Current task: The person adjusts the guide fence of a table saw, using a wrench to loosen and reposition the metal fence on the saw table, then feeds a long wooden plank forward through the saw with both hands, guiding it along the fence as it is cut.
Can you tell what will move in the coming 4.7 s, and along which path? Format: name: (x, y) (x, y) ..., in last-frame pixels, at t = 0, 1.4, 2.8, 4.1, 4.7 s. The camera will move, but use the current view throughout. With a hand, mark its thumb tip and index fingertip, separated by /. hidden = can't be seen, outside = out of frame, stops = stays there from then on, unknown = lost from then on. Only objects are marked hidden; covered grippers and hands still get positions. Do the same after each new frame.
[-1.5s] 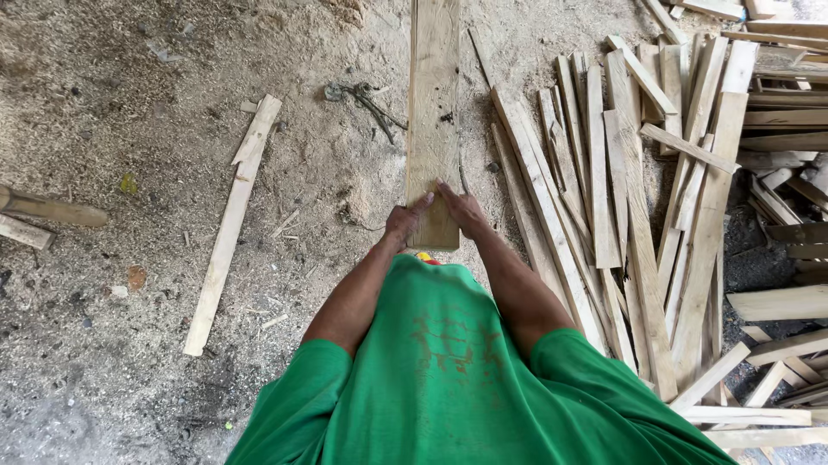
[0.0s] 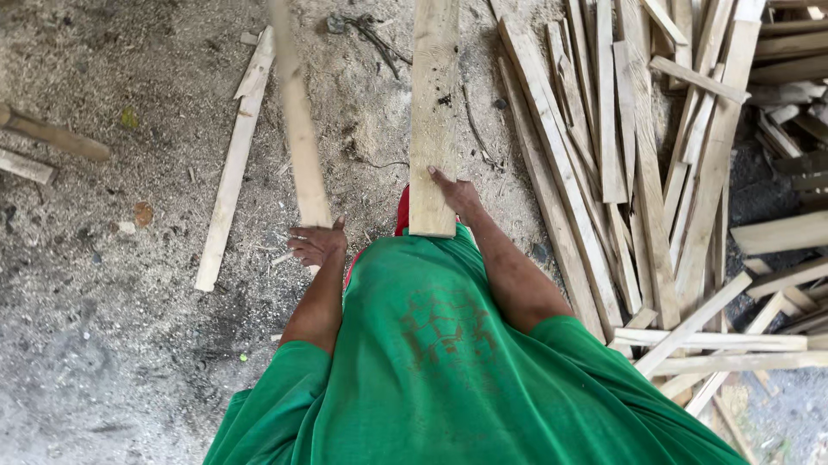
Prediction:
wide wooden plank: (433, 103) (409, 84) outside outside outside
narrow wooden offcut strip: (298, 116) (273, 118) (273, 118) hidden hidden
left hand: (344, 216)/(282, 227) (417, 176)/(422, 176) outside outside outside
right hand: (427, 169)/(439, 180) (397, 222)/(435, 191) outside outside outside

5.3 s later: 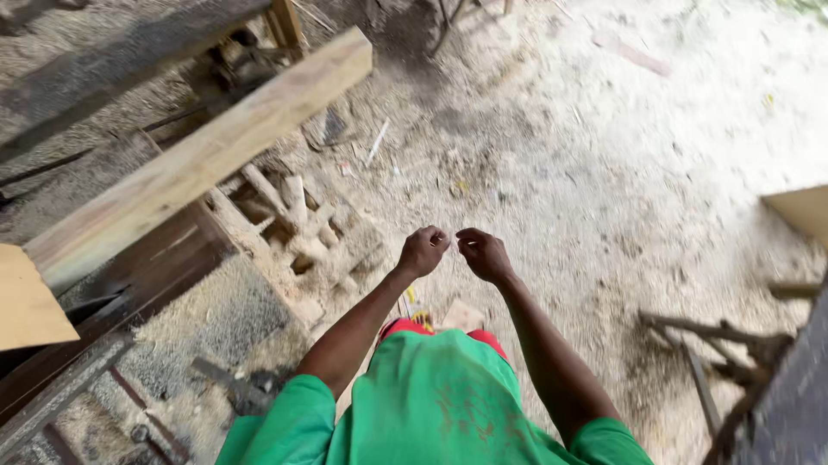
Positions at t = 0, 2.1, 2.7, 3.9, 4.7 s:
left hand: (448, 240)/(440, 239) outside (406, 63)/(399, 83) (325, 353)/(312, 364) (222, 444)/(221, 442)

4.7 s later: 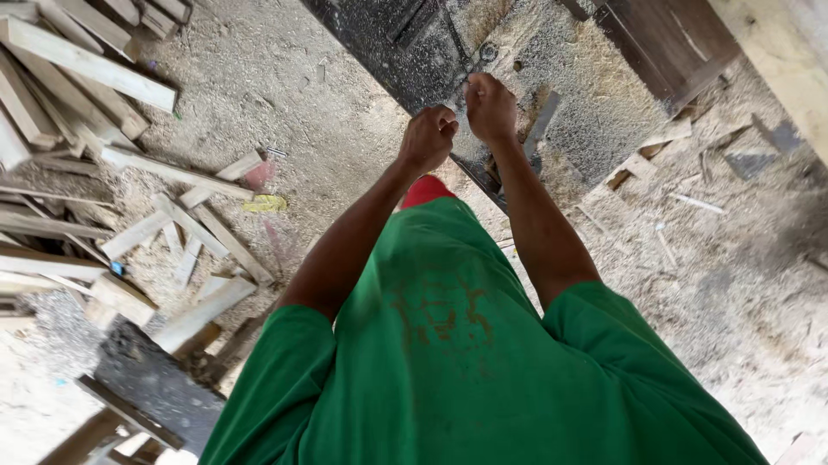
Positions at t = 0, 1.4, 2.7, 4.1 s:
left hand: (452, 122)/(451, 119) (440, 44)/(442, 42) (445, 30)/(441, 33) (426, 16)/(423, 6)
right hand: (467, 83)/(469, 77) (405, 60)/(403, 64) (400, 7)/(392, 20) outside

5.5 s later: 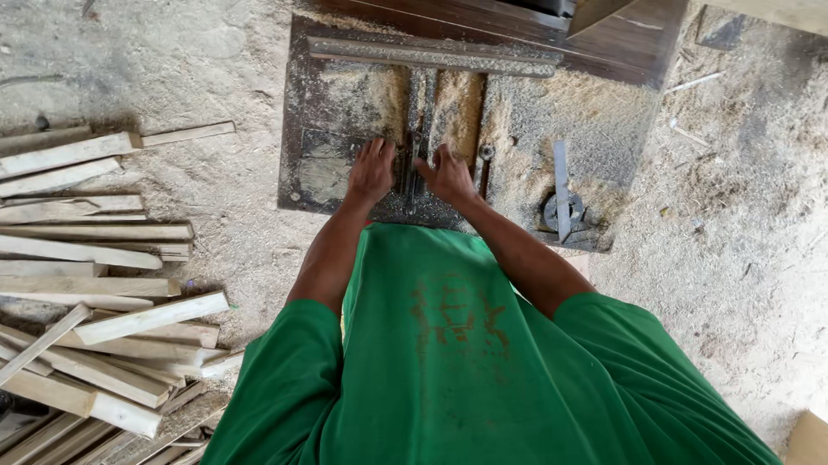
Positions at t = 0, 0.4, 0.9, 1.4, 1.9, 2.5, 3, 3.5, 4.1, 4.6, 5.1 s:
metal wrench: (413, 158) (420, 156) (468, 144) (480, 165) hidden hidden (479, 186) (495, 129) (486, 147) (485, 141) (452, 139)
left hand: (391, 159)/(393, 143) (416, 137)/(410, 136) (420, 139)/(414, 135) (478, 139)/(479, 133) (482, 157)/(467, 162) (482, 151)/(475, 155) (472, 147)/(465, 147) (462, 153)/(461, 141) (466, 161)/(468, 149) (463, 157)/(461, 146) (416, 148)/(414, 128)
right hand: (417, 166)/(438, 160) (420, 172)/(429, 157) (473, 153)/(474, 158) (474, 166)/(464, 173) (455, 155)/(448, 153) (434, 160)/(424, 164) (464, 183)/(471, 184) (505, 130)/(501, 130) (488, 161)/(488, 157) (485, 162)/(482, 158) (460, 151)/(468, 139)

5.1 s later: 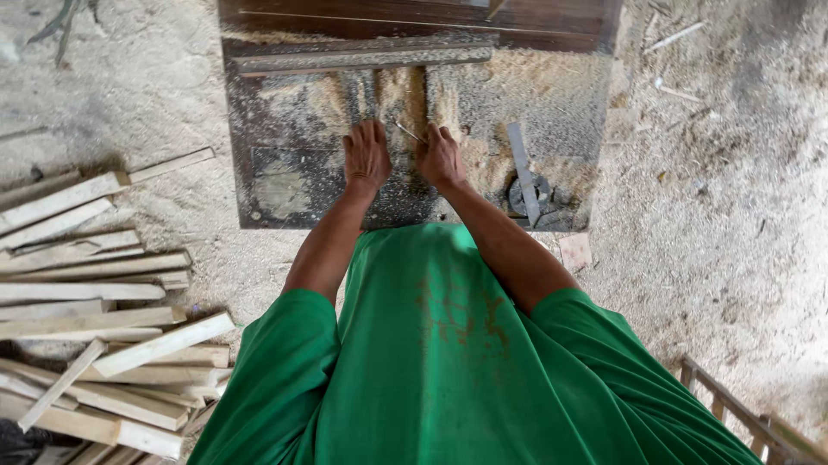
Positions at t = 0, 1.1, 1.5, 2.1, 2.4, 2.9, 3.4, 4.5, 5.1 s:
metal guide fence: (362, 58) (362, 58) (362, 58) (362, 58) (362, 58) (362, 58) (362, 58) (416, 61) (444, 39)
metal wrench: (411, 133) (425, 128) (421, 127) (425, 130) (422, 134) (468, 137) (516, 96) (499, 42) (503, 44)
left hand: (379, 147)/(374, 127) (370, 136)/(366, 132) (380, 126)/(366, 135) (415, 144)/(393, 135) (422, 158)/(400, 152) (470, 159)/(464, 150) (512, 117)/(496, 114) (457, 44)/(432, 81) (449, 24)/(444, 55)
right hand: (423, 144)/(430, 131) (441, 148)/(446, 130) (438, 145)/(446, 127) (442, 140)/(446, 120) (439, 145)/(442, 130) (478, 151)/(479, 147) (532, 101)/(531, 97) (515, 38)/(511, 30) (505, 42)/(501, 34)

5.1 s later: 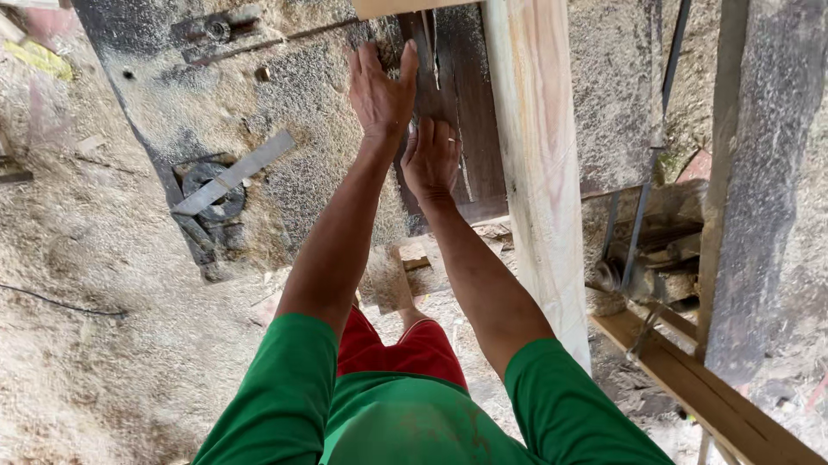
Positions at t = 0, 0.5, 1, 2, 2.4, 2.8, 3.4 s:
metal guide fence: (379, 32) (397, 39) (397, 38) (398, 37) stops
metal wrench: (413, 129) (408, 110) (394, 106) (393, 101) stops
left hand: (410, 47)/(381, 56) (351, 30)/(346, 8) (361, 19)/outside (351, 22)/outside (346, 26)/outside stops
right hand: (415, 129)/(423, 123) (419, 122)/(425, 114) (410, 95)/(426, 58) (409, 101)/(422, 67) (407, 100)/(421, 73) (404, 97)/(419, 66) (401, 100)/(417, 65)

